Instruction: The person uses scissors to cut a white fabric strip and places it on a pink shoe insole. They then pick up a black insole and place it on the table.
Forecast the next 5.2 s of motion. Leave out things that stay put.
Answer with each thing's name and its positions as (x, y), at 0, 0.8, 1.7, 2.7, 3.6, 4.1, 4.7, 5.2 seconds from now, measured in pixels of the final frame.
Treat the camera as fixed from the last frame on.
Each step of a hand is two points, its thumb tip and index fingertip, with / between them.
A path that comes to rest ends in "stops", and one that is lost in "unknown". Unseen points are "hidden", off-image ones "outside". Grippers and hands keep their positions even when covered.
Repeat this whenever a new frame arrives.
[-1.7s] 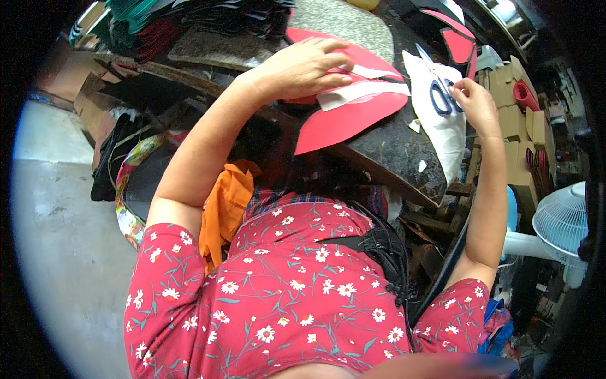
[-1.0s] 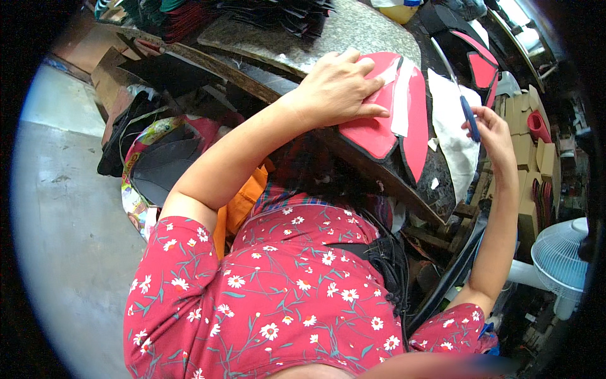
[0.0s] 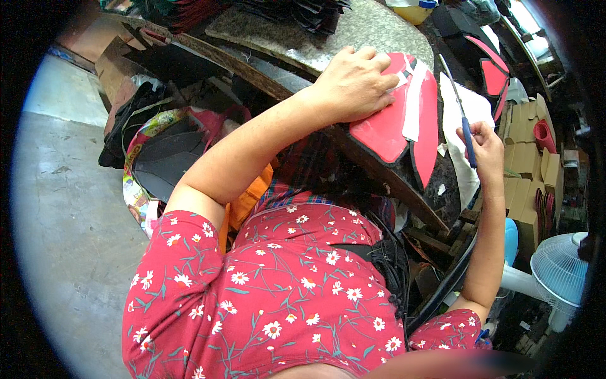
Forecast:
blue-handled scissors: (461, 112) (479, 198) (495, 203) (491, 204) (461, 244) (434, 275) (430, 280) (427, 279)
pink shoe piece with black edging: (400, 112) (391, 111) (389, 89) (380, 84) stops
white fabric sheet: (464, 131) (464, 131) (464, 131) (467, 160) (461, 156) (469, 170) (466, 174) (465, 179)
left hand: (392, 101)/(390, 81) (404, 61)/(400, 56) (385, 135)/(409, 128) (451, 118)/(453, 105) (450, 212)/(465, 196) (444, 226)/(474, 184) (438, 232)/(472, 183) (436, 238)/(469, 184)
right hand: (457, 128)/(466, 137) (472, 214)/(482, 218) (478, 207)/(481, 206) (467, 214)/(475, 204) (453, 258)/(448, 253) (420, 294)/(422, 287) (420, 302)/(417, 293) (416, 302)/(415, 293)

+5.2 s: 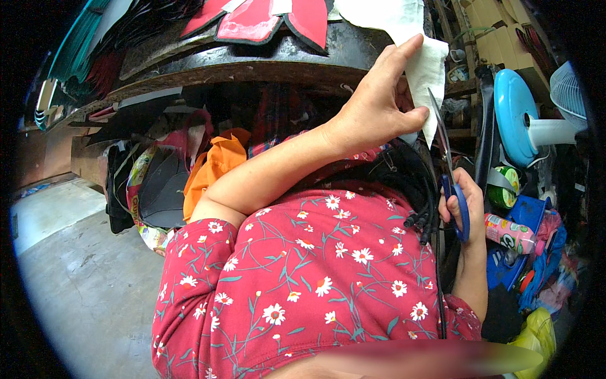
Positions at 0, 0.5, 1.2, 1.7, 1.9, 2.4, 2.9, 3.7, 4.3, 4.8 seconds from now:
blue-handled scissors: (448, 168) (449, 166) (455, 167) (454, 163) (454, 164) (451, 160) (448, 158) (447, 156) (445, 149) (442, 144)
white fabric sheet: (409, 33) (415, 34) (407, 36) (425, 45) (427, 48) (426, 48) (406, 42) (401, 31) (409, 37) (412, 37)
left hand: (426, 114)/(419, 36) (427, 120)/(410, 33) (423, 101)/(412, 39) (431, 119)/(409, 31) (428, 118)/(409, 27) (431, 128)/(418, 38) (418, 99)/(393, 27) (418, 98)/(395, 24) (425, 103)/(395, 23) (421, 101)/(399, 30)
right hand: (446, 199)/(445, 190) (450, 198)/(443, 189) (451, 192)/(453, 190) (450, 190)/(449, 185) (456, 194)/(450, 189) (456, 189)/(447, 186) (446, 184)/(448, 182) (447, 177)/(447, 178) (451, 173)/(444, 178) (451, 168)/(439, 171)

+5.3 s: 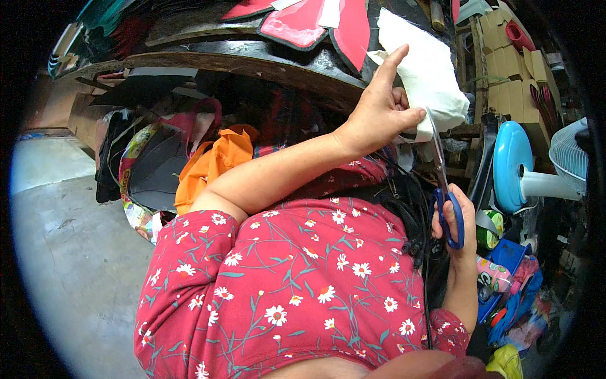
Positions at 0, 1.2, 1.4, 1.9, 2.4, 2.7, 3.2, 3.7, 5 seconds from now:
blue-handled scissors: (442, 180) (439, 159) (440, 163) (441, 160) (435, 162) (436, 158) (434, 152) (431, 137) (475, 98)
white fabric sheet: (426, 74) (424, 70) (423, 70) (420, 72) (422, 75) (423, 85) (423, 88) (427, 91) (435, 91)
left hand: (424, 115)/(402, 51) (422, 117)/(381, 40) (414, 98)/(380, 35) (401, 81)/(401, 66) (411, 99)/(404, 55) (417, 111)/(414, 55) (417, 105)/(408, 48) (414, 104)/(407, 55) (417, 97)/(418, 46)
right hand: (447, 198)/(437, 203) (451, 171)/(433, 185) (442, 177)/(436, 188) (436, 177)/(439, 184) (438, 180)/(433, 186) (449, 178)/(430, 185) (444, 173)/(432, 179) (452, 154)/(426, 166) (462, 111)/(473, 120)

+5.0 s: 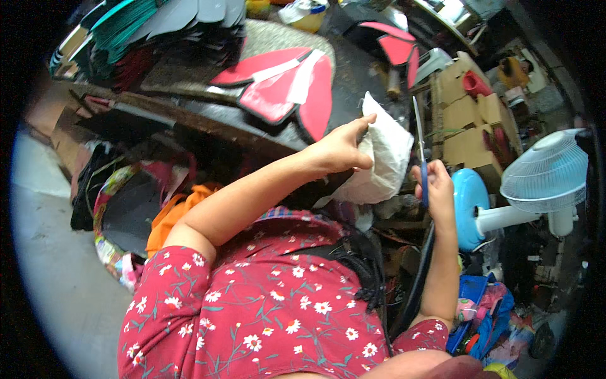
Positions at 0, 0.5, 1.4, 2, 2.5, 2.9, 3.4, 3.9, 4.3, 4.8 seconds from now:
blue-handled scissors: (422, 156) (406, 119) (405, 100) (406, 113) (398, 106) (406, 114) (414, 133) (403, 185) (394, 189) (392, 191)
white fabric sheet: (383, 156) (384, 137) (353, 83) stops
narrow white fabric strip: hidden hidden (370, 154) (379, 151) (373, 155) (380, 168) (370, 200) (368, 114) (373, 122) (364, 122)
left hand: (368, 163)/(373, 116) (368, 144)/(374, 102) (374, 134)/(378, 117) (351, 128)/(348, 117) (367, 171)/(377, 157) (363, 161)/(350, 144) (370, 193)/(375, 191) (366, 126)/(373, 99) (361, 130)/(370, 109) (367, 136)/(364, 100)
right hand: (411, 169)/(421, 176) (402, 137)/(417, 133) (394, 114)/(396, 116) (388, 147)/(398, 129) (392, 127)/(404, 114) (393, 153)/(400, 131) (398, 158)/(411, 140) (403, 213)/(399, 201) (391, 215)/(392, 201) (382, 215)/(388, 204)

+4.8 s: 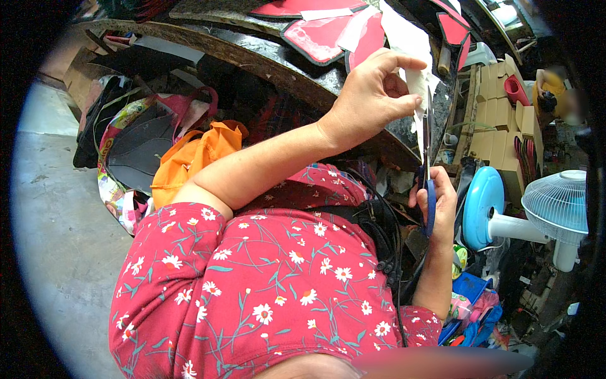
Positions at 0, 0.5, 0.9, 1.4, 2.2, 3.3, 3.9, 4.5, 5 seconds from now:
blue-handled scissors: (426, 166) (427, 166) (425, 166) (433, 162) (439, 169) (428, 110) (427, 106) (426, 98) (426, 98)
pink shoe piece with black edging: (333, 31) (333, 31) (333, 31) (333, 31) (333, 31) (333, 31) (333, 31) (331, 43) (315, 52)
narrow white fabric strip: (418, 87) (417, 80) (415, 81) (393, 69) (398, 99) (422, 147) (425, 149) (458, 110) (397, 52)
left hand: (418, 102)/(421, 65) (418, 110)/(418, 55) (417, 111)/(418, 55) (423, 123)/(428, 72) (433, 145)/(440, 92) (416, 160)/(439, 138) (433, 143)/(441, 119) (354, 76)/(349, 51) (337, 72)/(338, 51)
right hand: (411, 188)/(419, 178) (413, 189)/(420, 181) (417, 189)/(417, 186) (428, 188)/(420, 184) (426, 188)/(423, 181) (427, 117)/(440, 116) (421, 135)/(422, 116) (449, 62)/(444, 64) (366, 27)/(368, 32)

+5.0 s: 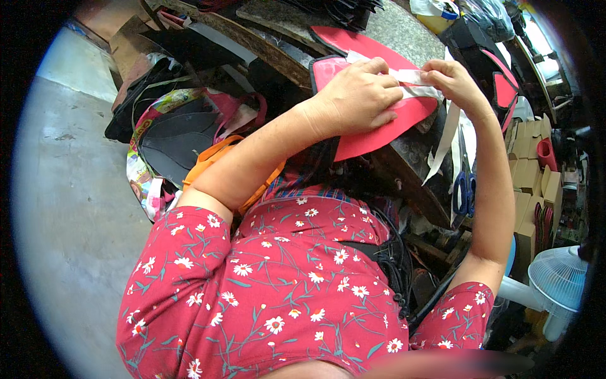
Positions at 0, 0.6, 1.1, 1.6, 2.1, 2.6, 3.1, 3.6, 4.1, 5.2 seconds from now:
blue-handled scissors: (464, 165) (464, 165) (464, 165) (464, 165) (468, 172) (470, 177) (481, 172) (473, 145) (469, 141) (472, 151)
narrow white fabric strip: (449, 109) (454, 116) (456, 106) (456, 100) (444, 91) (457, 94) (458, 86) (459, 89) (457, 90) (455, 98)
left hand: (391, 117)/(396, 97) (396, 120)/(406, 100) (400, 123)/(413, 99) (426, 126)/(428, 90) (410, 119)/(413, 88) (436, 89)/(422, 72) (440, 77)/(430, 64) (438, 75)/(435, 69) (439, 80)/(434, 72) (443, 60)/(453, 47)
right hand: (425, 75)/(425, 80) (428, 80)/(428, 89) (442, 89)/(450, 98) (447, 81)/(453, 61) (440, 99)/(440, 77) (469, 179)/(479, 177) (482, 186)/(482, 184) (463, 155)/(468, 164) (459, 148)/(469, 162) (466, 166)/(478, 157)

